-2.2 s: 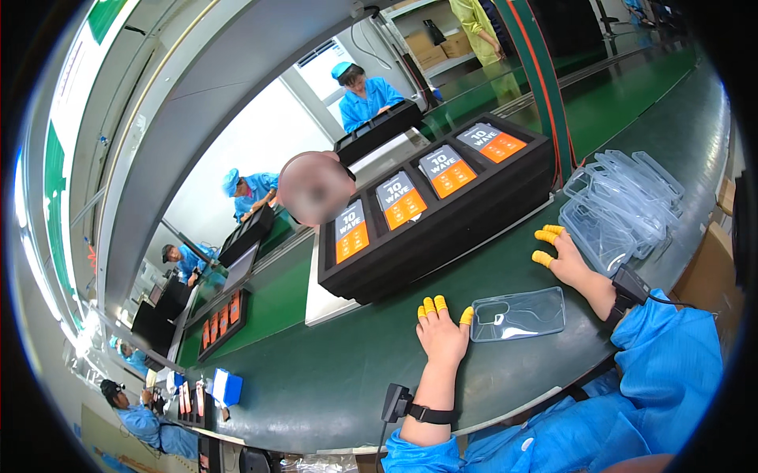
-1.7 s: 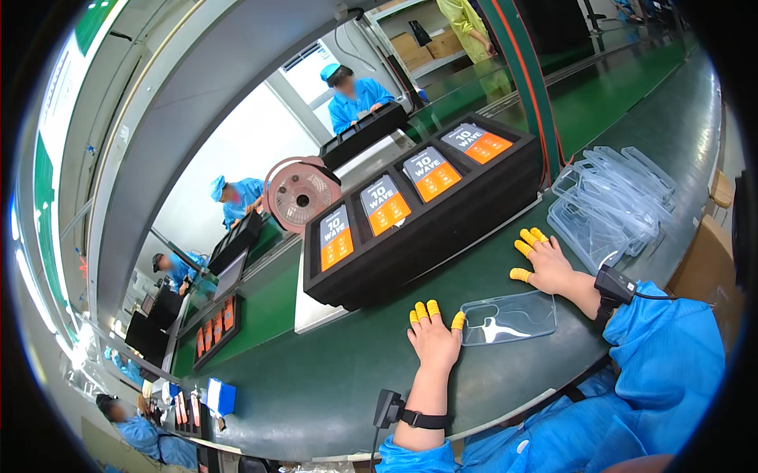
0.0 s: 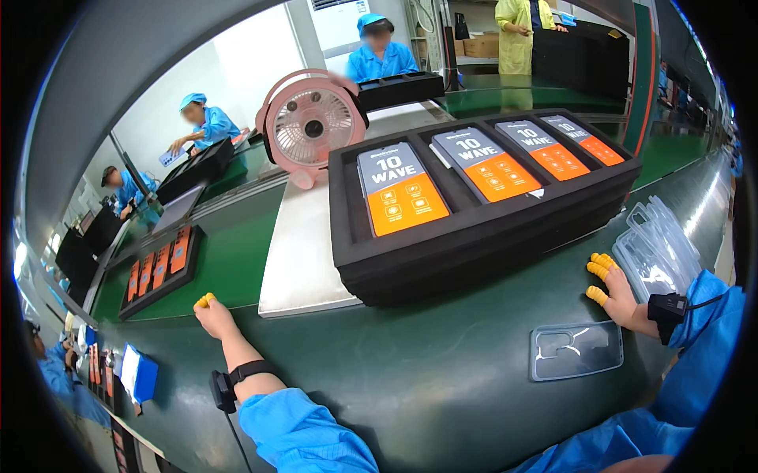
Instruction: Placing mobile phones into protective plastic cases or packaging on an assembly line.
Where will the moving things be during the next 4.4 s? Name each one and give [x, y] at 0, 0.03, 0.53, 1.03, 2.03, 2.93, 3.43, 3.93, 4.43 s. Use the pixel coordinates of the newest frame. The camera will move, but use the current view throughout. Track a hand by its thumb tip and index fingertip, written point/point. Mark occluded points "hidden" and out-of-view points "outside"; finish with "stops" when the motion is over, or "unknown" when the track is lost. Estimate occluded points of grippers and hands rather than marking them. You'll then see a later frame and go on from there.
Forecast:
black foam phone tray: [160, 271] [160, 271] [160, 271] [160, 271] [161, 289] [185, 276] [205, 330] [367, 439] [537, 436]
orange smartphone: [180, 250] [180, 250] [180, 250] [180, 250] [180, 250] [214, 246] [232, 321] [365, 401] [460, 374]
orange smartphone: [161, 265] [161, 265] [161, 265] [161, 265] [161, 265] [188, 267] [201, 326] [327, 431] [459, 429]
orange smartphone: [146, 273] [146, 273] [146, 273] [146, 273] [146, 273] [167, 274] [178, 312] [291, 426] [461, 465]
clear plastic phone case: [576, 351] [576, 351] [576, 351] [576, 351] [576, 351] [576, 351] [576, 351] [576, 351] [591, 363]
left hand: [207, 296]/[204, 301] [207, 296]/[203, 301] [206, 293]/[194, 297] [222, 285]/[205, 288] [227, 278]/[205, 268] [231, 277]/[218, 267] [251, 382]/[229, 372] [380, 460]/[362, 457] [439, 410]/[410, 404]
right hand: [590, 292]/[591, 268] [589, 292]/[590, 268] [588, 291]/[590, 267] [595, 289]/[594, 266] [613, 270]/[608, 251] [603, 291]/[602, 263] [575, 302]/[579, 270] [567, 324]/[559, 306] [581, 333]/[572, 329]

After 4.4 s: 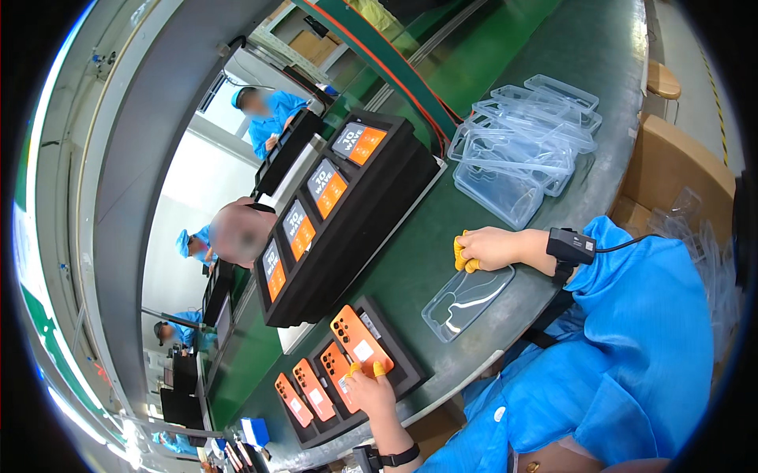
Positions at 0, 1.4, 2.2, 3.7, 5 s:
orange smartphone: [361, 342] [466, 300] [429, 306] [412, 298] [357, 357]
clear plastic phone case: [468, 299] [462, 311] [428, 310] [411, 301] [357, 357]
left hand: [378, 364]/[359, 366] [461, 341]/[422, 313] [428, 333]/[410, 321] [404, 323]/[385, 317] [355, 377]/[359, 368]
right hand: [470, 269]/[460, 268] [491, 314]/[460, 284] [447, 326]/[425, 267] [429, 309]/[428, 271] [435, 279]/[429, 283]

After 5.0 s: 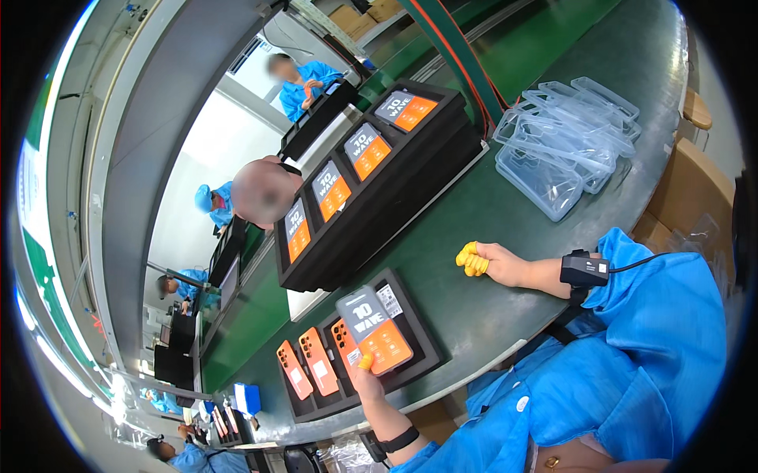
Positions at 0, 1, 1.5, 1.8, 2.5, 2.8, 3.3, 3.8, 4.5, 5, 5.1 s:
orange smartphone: [345, 344] [349, 347] [419, 297] [477, 238] [476, 298] [459, 302] [458, 298] [486, 263] [337, 350] [351, 350] [351, 350]
clear plastic phone case: [537, 183] [475, 204] [498, 295] [498, 295] [468, 318] [456, 308] [458, 298] [486, 264] [337, 350] [351, 350] [351, 350]
left hand: [366, 351]/[370, 343] [343, 360]/[338, 363] [406, 317]/[408, 311] [493, 331]/[440, 301] [486, 328]/[429, 308] [477, 331]/[434, 308] [453, 324]/[442, 314] [497, 312]/[490, 301] [329, 378]/[336, 363] [320, 372]/[307, 376] [321, 372]/[310, 378]
right hand: [466, 260]/[458, 263] [501, 234]/[490, 222] [464, 285]/[452, 260] [482, 249]/[478, 232] [505, 318]/[462, 266] [477, 324]/[457, 258] [474, 313]/[464, 263] [484, 287]/[474, 257] [477, 303]/[474, 311] [475, 306]/[473, 305] [480, 287]/[477, 270]

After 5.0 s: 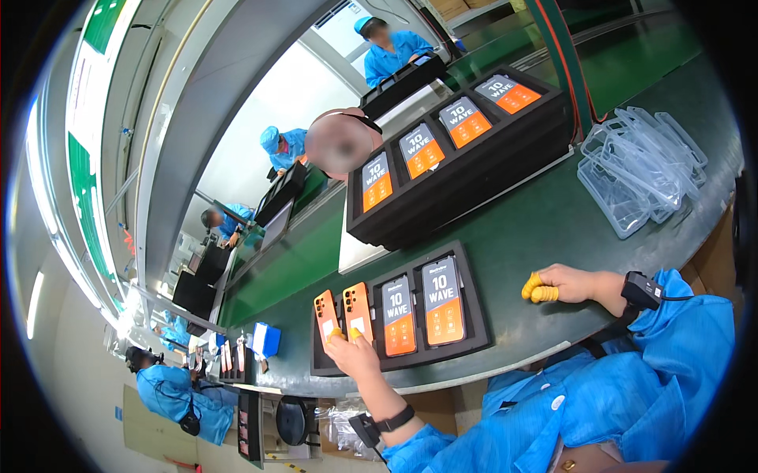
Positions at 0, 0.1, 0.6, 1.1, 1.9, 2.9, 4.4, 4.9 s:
orange smartphone: [358, 313] [350, 321] [349, 325] [370, 313] [523, 251] [522, 280] [513, 255] [333, 327]
clear plastic phone case: [612, 196] [612, 196] [602, 188] [600, 186] [581, 262] [517, 287] [513, 255] [333, 327]
left hand: [352, 335]/[337, 337] [351, 335]/[338, 340] [338, 336]/[340, 333] [350, 333]/[350, 319] [516, 299]/[503, 277] [518, 314]/[491, 289] [525, 300]/[526, 290] [340, 348]/[339, 335]
right hand: [527, 298]/[524, 297] [536, 280]/[536, 263] [594, 207]/[597, 198] [575, 215]/[581, 202] [528, 247]/[521, 236] [522, 305]/[513, 245] [548, 224]/[529, 245] [532, 224]/[520, 253]

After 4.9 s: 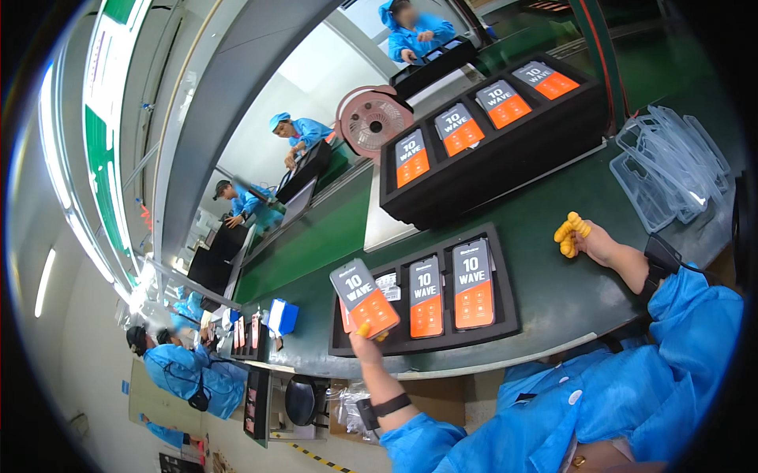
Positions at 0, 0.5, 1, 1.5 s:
orange smartphone: [364, 299] [389, 304] stops
clear plastic phone case: [364, 299] [389, 304] stops
left hand: [367, 322]/[367, 308] [371, 314]/[358, 315] [539, 282]/[531, 267] [542, 281]/[537, 272]
right hand: [574, 212]/[559, 241] [568, 218]/[555, 244] [570, 239]/[574, 220] [627, 209]/[629, 199]

